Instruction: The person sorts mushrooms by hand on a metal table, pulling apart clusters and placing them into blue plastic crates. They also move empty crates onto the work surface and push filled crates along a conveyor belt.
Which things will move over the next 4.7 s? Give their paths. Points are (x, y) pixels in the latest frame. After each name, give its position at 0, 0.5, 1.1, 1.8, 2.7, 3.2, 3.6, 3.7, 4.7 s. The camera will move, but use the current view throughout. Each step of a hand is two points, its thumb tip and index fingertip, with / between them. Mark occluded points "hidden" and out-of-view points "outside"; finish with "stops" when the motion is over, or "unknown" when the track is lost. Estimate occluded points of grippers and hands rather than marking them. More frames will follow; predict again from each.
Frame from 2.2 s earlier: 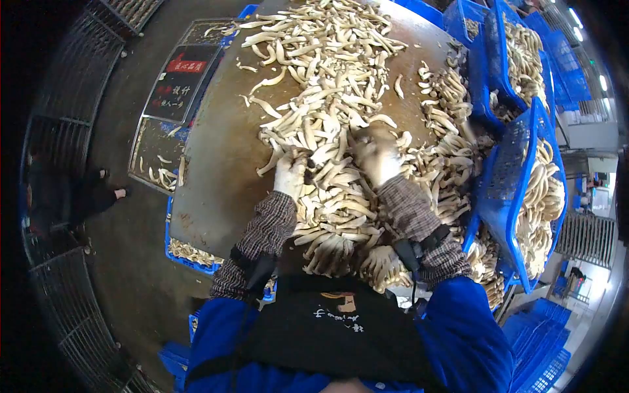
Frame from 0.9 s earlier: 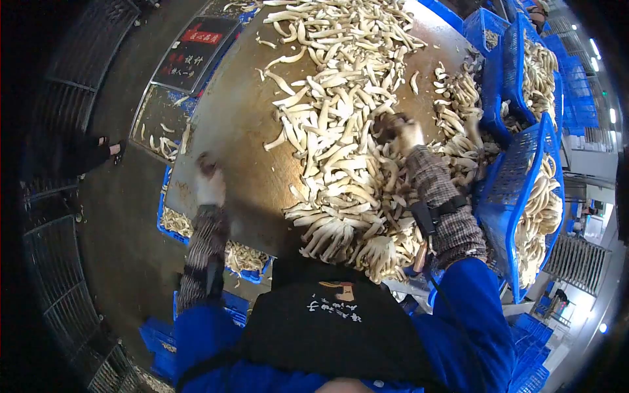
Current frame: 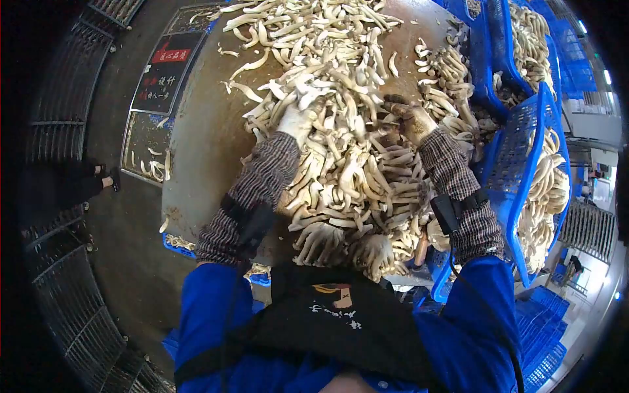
left hand: (321, 105)/(312, 100) (349, 167)/(340, 150) (292, 106)/(286, 98) (294, 144)/(291, 130) (195, 257)/(176, 257) (160, 212)/(155, 216) (184, 231)/(173, 226) (210, 224)/(202, 220) (348, 141)/(353, 138)
right hand: (390, 106)/(386, 103) (364, 154)/(366, 146) (383, 129)/(399, 109) (331, 170)/(335, 151) (362, 117)/(382, 111) (333, 159)/(355, 129) (386, 183)/(384, 150) (398, 201)/(390, 168) (378, 149)/(375, 145)

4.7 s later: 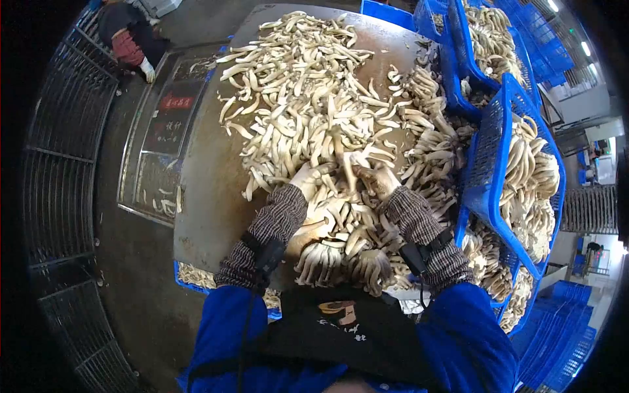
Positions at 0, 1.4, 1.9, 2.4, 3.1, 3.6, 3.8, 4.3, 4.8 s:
left hand: (331, 165)/(335, 163) (323, 164)/(326, 161) (207, 241)/(201, 237) (266, 237)/(254, 229) (316, 187)/(313, 181) (355, 206)/(352, 192) (315, 179)/(327, 180) (285, 172)/(286, 170) (326, 167)/(325, 157)
right hand: (358, 169)/(356, 167) (361, 161)/(358, 160) (343, 193)/(361, 177) (375, 170)/(381, 162) (381, 207)/(391, 202) (355, 220)/(363, 192) (364, 197)/(372, 177) (360, 147)/(379, 139) (345, 168)/(342, 160)

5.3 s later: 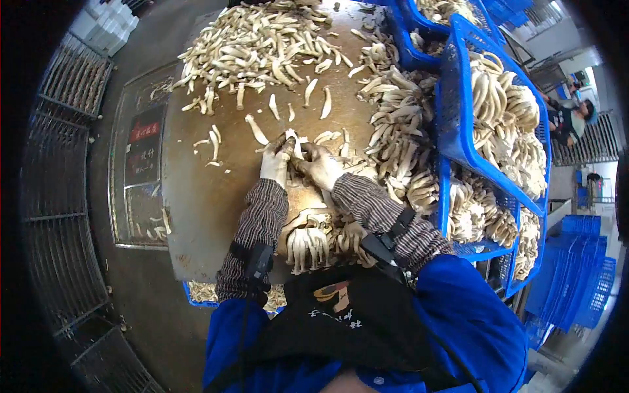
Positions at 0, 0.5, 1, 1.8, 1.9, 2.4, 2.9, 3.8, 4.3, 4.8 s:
handful of pale mushrooms: hidden hidden hidden hidden hidden (249, 179) (228, 176) (257, 107) hidden hidden
bunch of pale mushrooms: hidden hidden hidden hidden hidden hidden hidden hidden (266, 149) (280, 152)
left hand: (293, 141)/(291, 136) (207, 244)/(204, 242) (246, 247)/(230, 240) (297, 171)/(299, 165) (285, 168)/(285, 165) (254, 185)/(246, 179) (237, 184)/(236, 183) (284, 141)/(277, 121) (275, 154)/(273, 150) (284, 155)/(283, 150)
right hand: (300, 157)/(305, 143) (387, 151)/(401, 149) (301, 179)/(310, 157) (320, 166)/(319, 165) (335, 156)/(326, 162) (326, 151)/(341, 136) (304, 135)/(307, 130) (360, 119)/(380, 100) (299, 144)/(299, 135) (301, 141)/(302, 139)

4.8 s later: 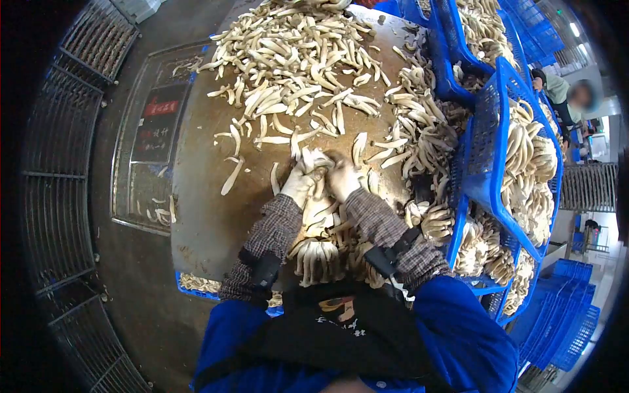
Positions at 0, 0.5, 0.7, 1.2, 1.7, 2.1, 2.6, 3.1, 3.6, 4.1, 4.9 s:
bunch of pale mushrooms: (311, 163) (283, 158) (291, 151) (278, 157) (282, 171) hidden hidden hidden hidden hidden hidden
left hand: (315, 168)/(315, 163) (283, 147)/(285, 148) (296, 143)/(294, 142) (282, 158)/(283, 142) (288, 162)/(289, 149) (335, 173)/(336, 146) (290, 140)/(288, 128) (359, 174)/(342, 143) (333, 179)/(326, 155) (325, 164)/(320, 152) (326, 165)/(320, 154)
right hand: (334, 156)/(333, 153) (330, 142)/(337, 136) (307, 144)/(305, 138) (340, 120)/(349, 112) (365, 147)/(363, 143) (377, 141)/(390, 127) (423, 133)/(437, 127) (354, 149)/(350, 138) (338, 174)/(343, 158) (342, 168)/(345, 158) (331, 168)/(331, 163)

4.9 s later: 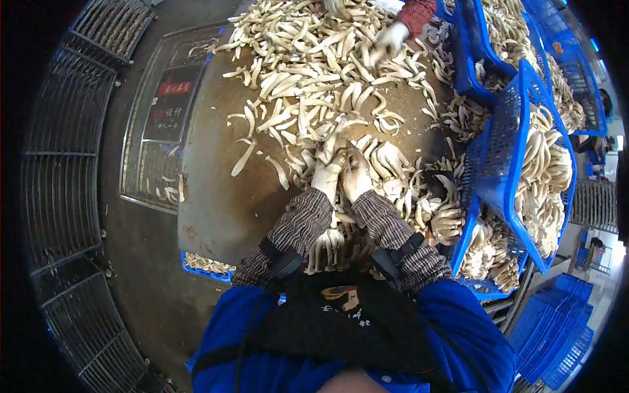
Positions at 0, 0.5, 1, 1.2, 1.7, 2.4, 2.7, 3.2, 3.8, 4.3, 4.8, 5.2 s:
long pale mushroom: (243, 158) (243, 158) (243, 158) (243, 158) (243, 158) (243, 158) (243, 158) (243, 158) (243, 158) (243, 158) (243, 158) (278, 141)
left hand: (340, 153)/(334, 141) (300, 155)/(300, 154) (269, 165)/(253, 153) (275, 166)/(258, 149) (309, 140)/(304, 132) (251, 211)/(256, 209) (225, 247)/(227, 245) (228, 266)/(216, 258) (226, 265)/(221, 260) (325, 160)/(326, 149) (212, 174)/(196, 165) (296, 182)/(285, 144)
right hand: (345, 156)/(345, 150) (342, 153)/(339, 154) (394, 121)/(404, 112) (396, 116)/(407, 112) (377, 109)/(390, 109) (272, 218)/(267, 197) (279, 179)/(288, 162) (311, 171)/(319, 156) (311, 192)/(300, 166) (334, 164)/(338, 153) (349, 200)/(346, 163) (363, 162)/(372, 155)

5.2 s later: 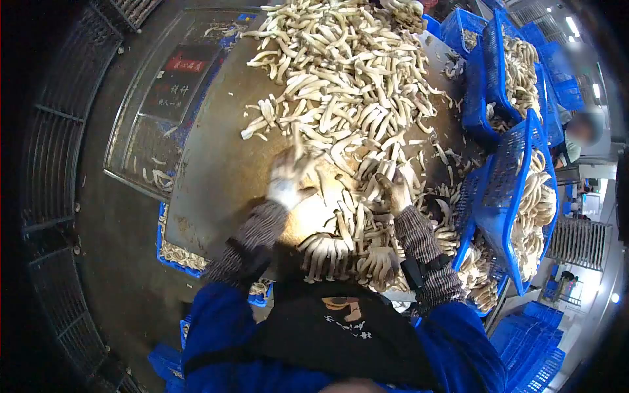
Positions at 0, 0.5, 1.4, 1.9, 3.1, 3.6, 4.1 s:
left hand: (313, 187)/(311, 147) (378, 196)/(379, 162) (356, 185)/(356, 181) (334, 170)/(333, 155) (376, 205)/(382, 175) (351, 183)/(350, 172) (352, 166)/(350, 165)
right hand: (379, 179)/(385, 172) (383, 184)/(389, 178) (372, 185)/(366, 176) (368, 177)/(367, 170) (393, 190)/(391, 177) (385, 190)/(385, 177) (387, 175)/(383, 171)

